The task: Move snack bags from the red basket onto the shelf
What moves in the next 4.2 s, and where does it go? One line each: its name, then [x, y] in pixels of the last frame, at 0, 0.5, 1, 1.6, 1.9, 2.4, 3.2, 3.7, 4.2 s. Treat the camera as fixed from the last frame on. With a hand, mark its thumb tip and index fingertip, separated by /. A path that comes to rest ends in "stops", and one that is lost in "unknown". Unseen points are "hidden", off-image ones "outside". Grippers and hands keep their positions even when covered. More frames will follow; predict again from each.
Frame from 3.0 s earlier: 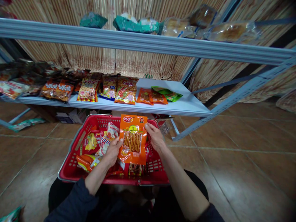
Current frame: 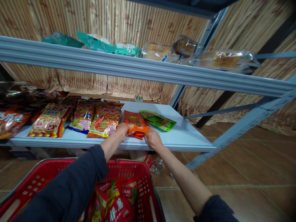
green snack packets: [158, 121] [158, 121] [155, 118] [167, 122] [174, 125] [171, 125] stops
red snack bag with white lettering: [117, 208] [117, 208] [117, 208] [117, 208] [117, 208] [117, 208] [117, 208] [117, 208] outside
left hand: [131, 126]/[131, 123] [131, 122]/[129, 121] [132, 128]/[131, 126] [144, 138]/[143, 130] [144, 137]/[142, 129] [136, 133]/[135, 130] [131, 134]/[133, 132] [108, 185]/[115, 183] outside
right hand: [145, 134]/[141, 131] [138, 139]/[135, 136] [159, 126]/[160, 117] [158, 122]/[159, 117] [154, 126]/[154, 118] [147, 127]/[142, 125] [141, 131]/[140, 127] [125, 187]/[121, 182] [110, 211]/[112, 204]

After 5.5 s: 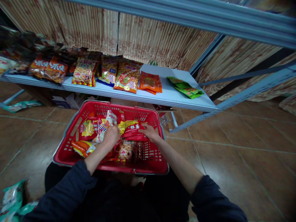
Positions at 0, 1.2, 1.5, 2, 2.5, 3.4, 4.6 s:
orange snack stick packet: hidden hidden hidden hidden [113, 154] [121, 139] [134, 136]
red snack bag with white lettering: [132, 130] [124, 139] [125, 137] stops
red and yellow chip bag: [87, 128] [85, 131] [86, 131] [89, 130] [94, 129] [97, 126] [93, 127]
left hand: [116, 130]/[117, 130] [97, 130]/[95, 127] [94, 130]/[93, 121] [89, 126]/[90, 124] [95, 121]/[96, 121] [103, 129]/[101, 126] [130, 118]/[129, 121]

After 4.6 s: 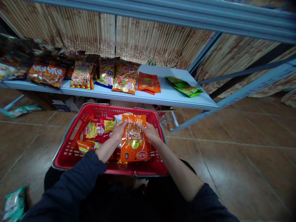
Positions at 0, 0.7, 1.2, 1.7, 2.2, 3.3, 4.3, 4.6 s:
orange snack stick packet: [134, 138] [131, 129] [137, 123] [137, 124] [133, 121] [133, 130] [136, 132] [136, 130]
left hand: [129, 120]/[128, 122] [121, 112]/[119, 117] [123, 114]/[120, 116] [120, 118]/[119, 117] [129, 120]/[131, 122] [128, 123]/[128, 122] [131, 128]/[132, 123] [130, 127]/[131, 125]
right hand: [138, 123]/[136, 122] [141, 133]/[139, 128] [150, 129]/[150, 130] [152, 126]/[150, 126] [143, 134]/[139, 129] [142, 126]/[140, 124] [146, 126]/[145, 126] [147, 127]/[145, 128]

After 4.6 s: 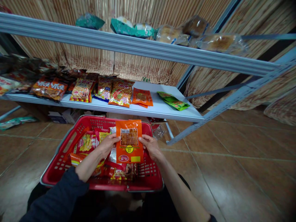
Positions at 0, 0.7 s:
orange snack stick packet: [129, 141] [122, 137]
left hand: [123, 138]/[125, 136] [114, 135]/[120, 132]
right hand: [139, 138]/[138, 139] [137, 140]/[131, 139]

